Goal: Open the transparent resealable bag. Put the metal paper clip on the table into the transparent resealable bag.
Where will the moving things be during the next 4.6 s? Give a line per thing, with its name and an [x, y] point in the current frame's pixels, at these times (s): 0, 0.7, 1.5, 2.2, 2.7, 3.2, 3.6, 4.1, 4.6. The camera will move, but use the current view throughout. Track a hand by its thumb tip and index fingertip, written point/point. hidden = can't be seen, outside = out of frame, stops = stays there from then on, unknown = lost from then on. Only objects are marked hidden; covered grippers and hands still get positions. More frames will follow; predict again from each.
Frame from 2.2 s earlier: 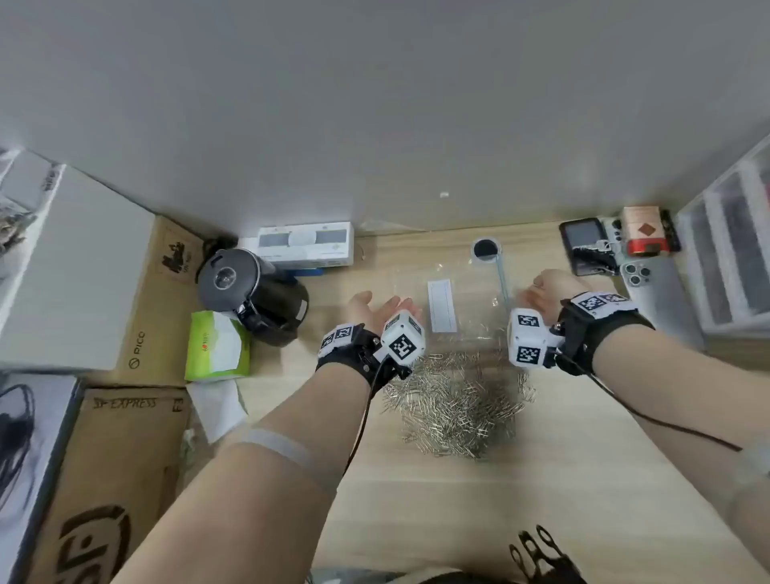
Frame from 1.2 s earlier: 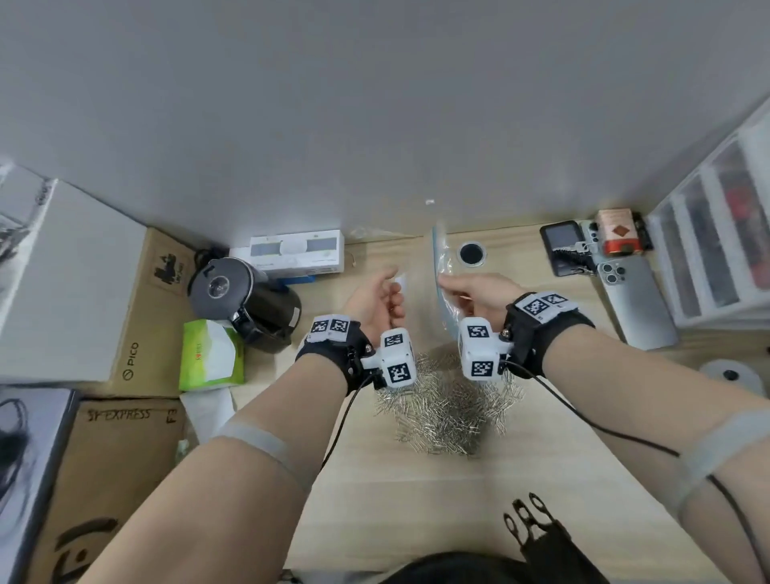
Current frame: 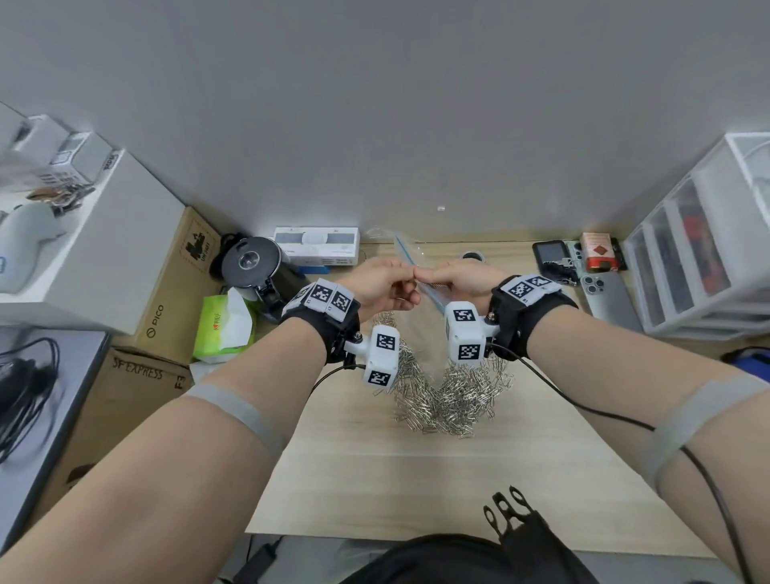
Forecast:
transparent resealable bag: [415, 279] [422, 280] [433, 300] [422, 281] [414, 292] [380, 358] [376, 375] [374, 383] [372, 386]
pile of metal paper clips: [448, 391] [448, 391] [448, 391] [448, 391] [448, 391] [448, 391] [432, 376] [422, 373] [416, 370]
left hand: [416, 275]/[413, 280] [415, 280]/[419, 284] [394, 289]/[391, 299] [436, 321]/[421, 237] [417, 309]/[414, 266] [374, 375]/[372, 337] [373, 393]/[370, 352] [366, 400]/[369, 356] [367, 401]/[370, 355]
right hand: [411, 275]/[412, 288] [418, 285]/[430, 283] [461, 276]/[460, 277] [451, 287]/[439, 281] [447, 296]/[443, 293] [478, 413]/[492, 345] [450, 408]/[449, 361] [426, 429]/[426, 360] [415, 410]/[417, 356]

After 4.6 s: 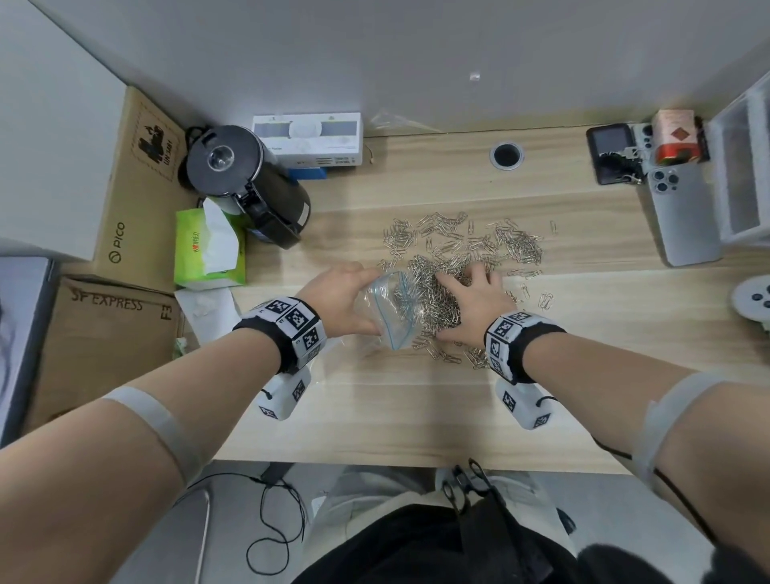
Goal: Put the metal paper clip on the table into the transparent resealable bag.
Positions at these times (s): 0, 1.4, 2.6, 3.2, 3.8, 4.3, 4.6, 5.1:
transparent resealable bag: [387, 312] [401, 313] [393, 304] [361, 319] [365, 311] [366, 312] [363, 322] [368, 319]
pile of metal paper clips: [439, 293] [468, 252] [451, 285] [420, 288] [421, 293] [438, 309] [409, 278] [409, 278]
left hand: [384, 330]/[384, 277] [417, 330]/[413, 274] [374, 307]/[380, 290] [341, 321]/[350, 299] [347, 316]/[353, 292] [356, 324]/[355, 286] [359, 330]/[359, 286] [355, 323]/[361, 300]
right hand: [437, 337]/[439, 276] [401, 322]/[390, 305] [452, 327]/[451, 253] [421, 338]/[417, 262] [443, 300]/[416, 286] [422, 295]/[418, 287] [367, 326]/[359, 316] [425, 264]/[415, 260]

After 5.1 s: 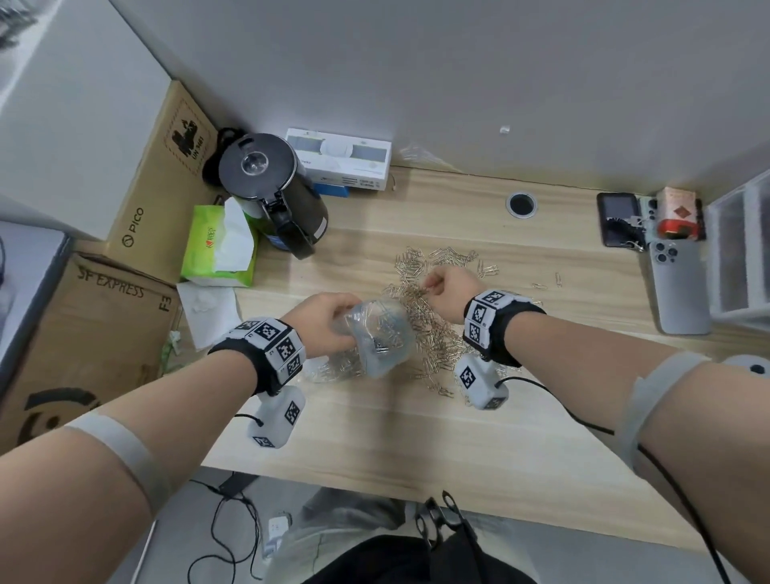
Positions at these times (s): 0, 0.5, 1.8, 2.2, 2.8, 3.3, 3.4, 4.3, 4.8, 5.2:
transparent resealable bag: [372, 341] [330, 335] [361, 328] [363, 326] [374, 323] [366, 326] [367, 328] [372, 335] [378, 337] [382, 342]
pile of metal paper clips: [433, 325] [393, 300] [451, 319] [445, 317] [460, 323] [452, 328] [456, 331] [445, 347] [454, 355] [448, 353]
left hand: [360, 343]/[367, 320] [313, 340]/[316, 318] [354, 330]/[354, 308] [355, 327]/[352, 307] [364, 325]/[366, 304] [353, 327]/[358, 305] [351, 329]/[359, 308] [379, 302]/[344, 293] [372, 305]/[360, 309] [381, 307]/[364, 310]
right hand: [433, 295]/[423, 289] [375, 312]/[380, 269] [425, 297]/[432, 297] [408, 292]/[414, 287] [429, 298]/[426, 284] [455, 282]/[467, 260] [447, 300]/[457, 274] [424, 357]/[421, 318] [446, 338]/[437, 331] [410, 328]/[408, 316]

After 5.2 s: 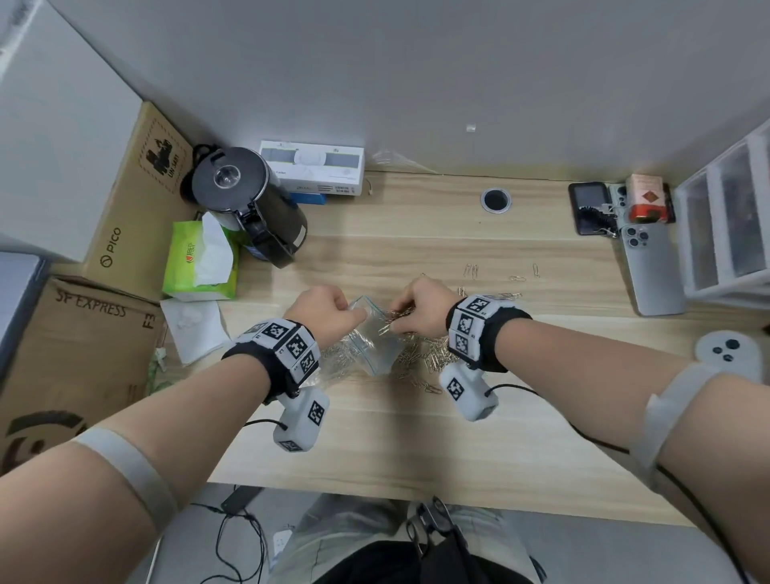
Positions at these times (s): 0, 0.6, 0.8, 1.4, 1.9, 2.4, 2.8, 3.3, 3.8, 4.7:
transparent resealable bag: [365, 343] [360, 343] [363, 343] [354, 343] [355, 345] [356, 345] [359, 345] [348, 343] [349, 339] [341, 338]
left hand: [361, 309]/[345, 314] [353, 311]/[342, 314] [357, 314]/[347, 316] [342, 318]/[337, 322] [344, 319]/[338, 323] [346, 321]/[340, 324] [360, 320]/[345, 323] [327, 321]/[314, 315] [340, 299]/[323, 311] [326, 297]/[317, 305]
right hand: [391, 328]/[389, 316] [444, 373]/[431, 302] [467, 406]/[429, 314] [421, 373]/[414, 338] [427, 359]/[412, 349] [438, 345]/[430, 343] [394, 329]/[388, 322] [451, 296]/[452, 280] [499, 289]/[518, 272] [436, 313]/[435, 312]

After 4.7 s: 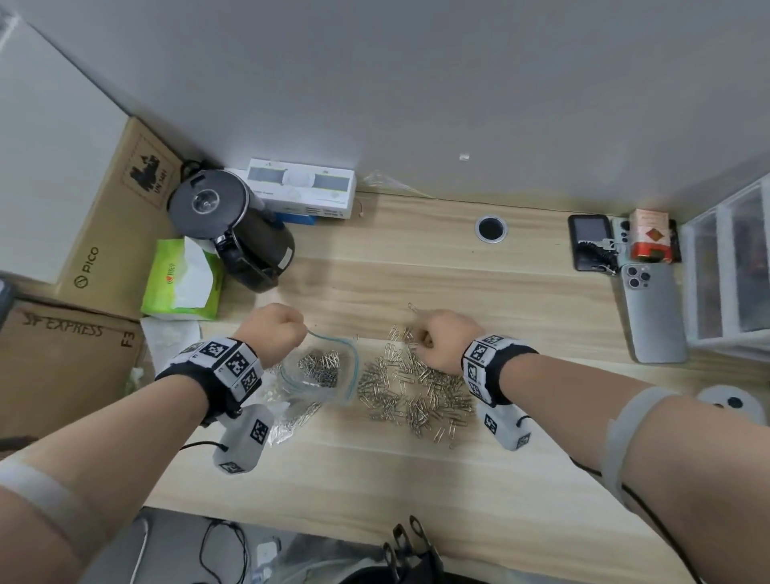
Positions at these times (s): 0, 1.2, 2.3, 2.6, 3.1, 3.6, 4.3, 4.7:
transparent resealable bag: [313, 376] [291, 380] [321, 376] [321, 381] [322, 380] [326, 384] [325, 395] [311, 384]
pile of metal paper clips: [415, 385] [404, 405] [432, 380] [425, 380] [417, 383] [418, 387] [433, 366] [413, 380]
left hand: [300, 332]/[290, 341] [268, 344]/[262, 351] [321, 339]/[312, 351] [323, 349]/[311, 358] [324, 348]/[312, 361] [339, 357]/[320, 364] [344, 342]/[332, 353] [290, 340]/[286, 348]
right hand: [418, 348]/[418, 346] [388, 393]/[389, 387] [436, 430]/[433, 337] [433, 441]/[423, 355] [412, 426]/[404, 366] [430, 387]/[421, 384] [327, 379]/[324, 380] [410, 335]/[413, 308]

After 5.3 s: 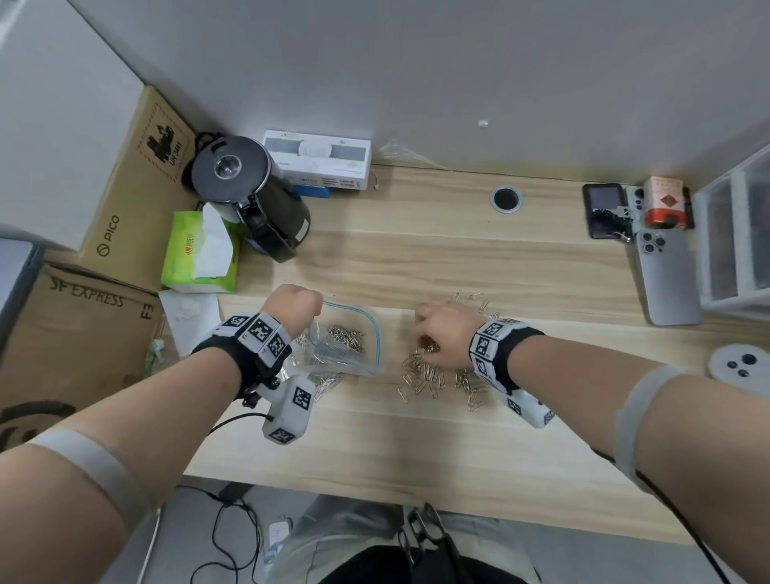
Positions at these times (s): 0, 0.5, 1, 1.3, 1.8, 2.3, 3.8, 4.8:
transparent resealable bag: [336, 346] [342, 347] [343, 347] [346, 345] [358, 345] [364, 351] [363, 359] [357, 351]
pile of metal paper clips: [436, 366] [460, 347] [464, 372] [467, 369] [467, 359] [480, 356] [449, 359] [432, 357]
left hand: [315, 311]/[311, 313] [317, 314]/[312, 316] [325, 312]/[318, 317] [331, 311]/[322, 317] [357, 306]/[345, 315] [379, 309]/[365, 318] [384, 318]/[360, 321] [367, 308]/[350, 319]
right hand: [420, 357]/[421, 346] [415, 382]/[408, 382] [433, 337]/[417, 309] [446, 341]/[445, 329] [464, 348]/[460, 328] [530, 399]/[522, 329] [452, 376]/[449, 343] [400, 343]/[400, 339]

